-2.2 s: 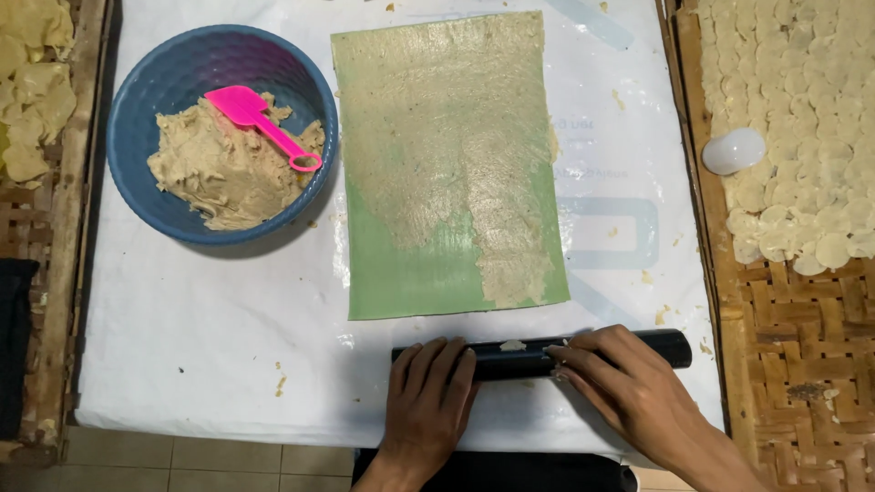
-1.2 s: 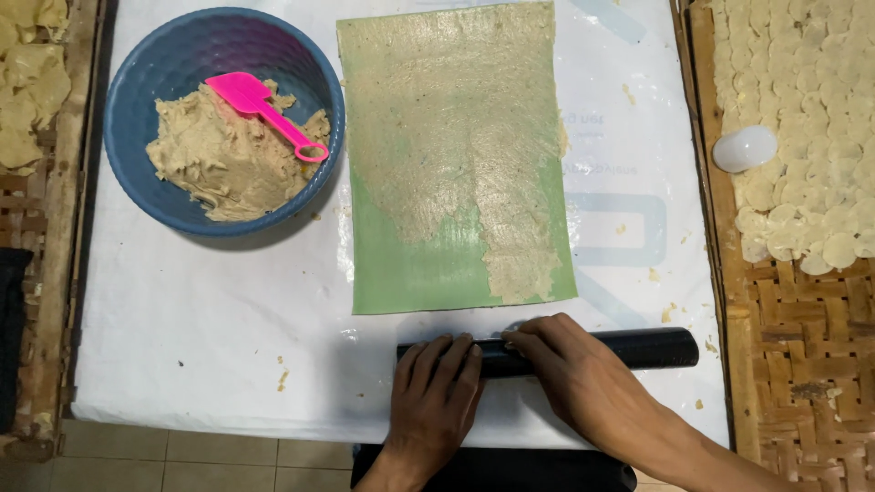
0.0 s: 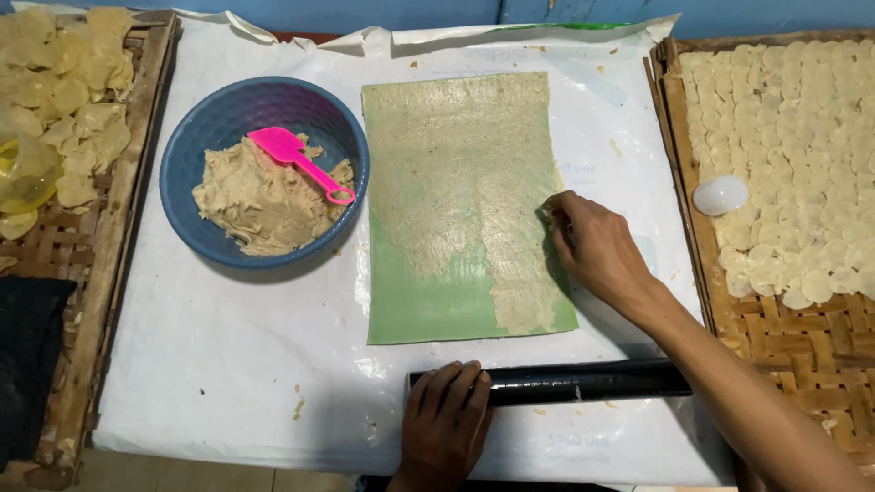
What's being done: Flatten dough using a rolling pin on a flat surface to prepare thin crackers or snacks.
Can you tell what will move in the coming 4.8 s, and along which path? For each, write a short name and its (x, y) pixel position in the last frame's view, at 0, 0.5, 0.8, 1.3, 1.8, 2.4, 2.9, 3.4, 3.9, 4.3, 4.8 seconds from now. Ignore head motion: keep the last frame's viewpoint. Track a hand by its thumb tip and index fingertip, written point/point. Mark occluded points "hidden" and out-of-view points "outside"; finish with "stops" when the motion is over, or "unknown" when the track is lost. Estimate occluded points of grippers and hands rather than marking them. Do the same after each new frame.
black rolling pin: (552, 384) (552, 386) (552, 387) (553, 387) (554, 388) (514, 240) (500, 195) (554, 251) (534, 193) (576, 231) (476, 220)
left hand: (492, 402)/(486, 376) (496, 406)/(487, 376) (497, 407)/(488, 377) (498, 409)/(488, 376) (498, 411)/(488, 378) (480, 284)/(459, 249) (464, 218)/(422, 182) (515, 314)/(500, 270) (504, 281)/(481, 237) (553, 324)/(522, 275) (474, 333)/(434, 292)
right hand: (556, 227)/(550, 208) (554, 217)/(551, 203) (562, 212)/(549, 201) (556, 216)/(550, 209) (550, 218)/(558, 207) (575, 183)/(578, 166) (513, 140)/(505, 105) (615, 247)/(607, 199) (465, 200)/(460, 156) (572, 262)/(567, 207) (590, 203)/(581, 170)

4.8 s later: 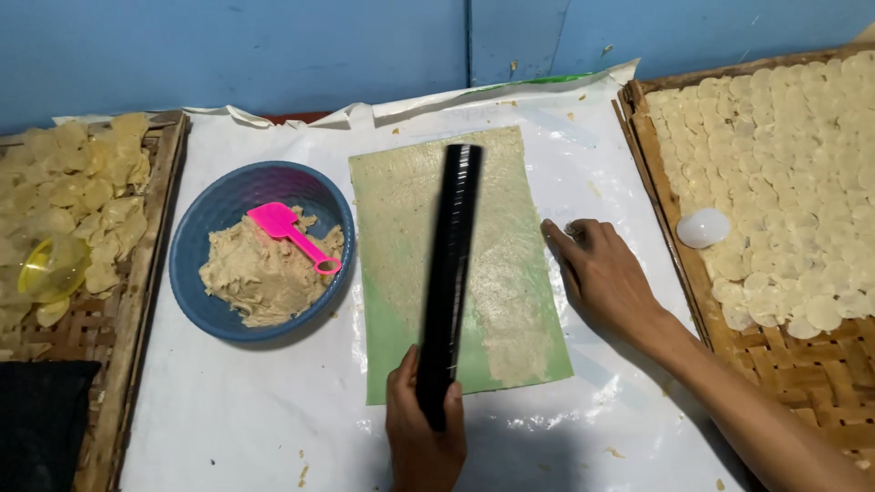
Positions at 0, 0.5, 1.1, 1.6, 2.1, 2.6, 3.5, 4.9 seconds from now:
black rolling pin: (448, 280) (367, 305) (376, 304) (379, 305) (381, 305) (386, 305) stops
small scrap of dough: (533, 224) (532, 219) (549, 217) (531, 253) (524, 258) (520, 263) (515, 262) hidden
left hand: (454, 393)/(414, 353) (404, 412)/(365, 381) (406, 411)/(369, 380) (407, 413)/(369, 382) stops
right hand: (554, 255)/(544, 224) (560, 245)/(535, 206) (564, 224)/(555, 224) (536, 254)/(549, 253) (543, 262)/(526, 259) (529, 269)/(529, 254) (522, 268)/(520, 259) (528, 276)/(518, 257)

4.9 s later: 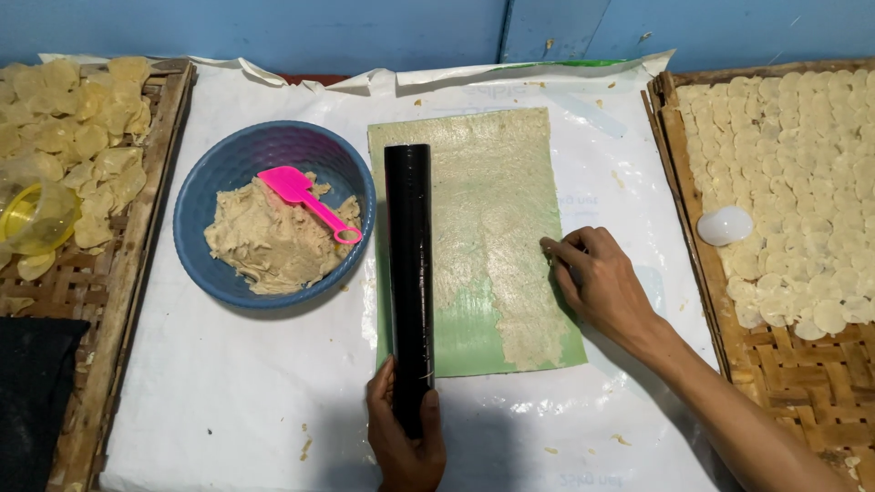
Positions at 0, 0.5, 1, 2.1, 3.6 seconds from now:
black rolling pin: (412, 287) (418, 287) (524, 264) (522, 299) (467, 236)
left hand: (432, 399)/(392, 362) (437, 402)/(394, 365) (458, 308)/(463, 264) (505, 332)/(488, 291) (430, 280)/(426, 270)
right hand: (555, 265)/(546, 245) (556, 251)/(554, 241) (620, 230)/(626, 204) (590, 303)/(587, 241) (396, 270)/(391, 240)

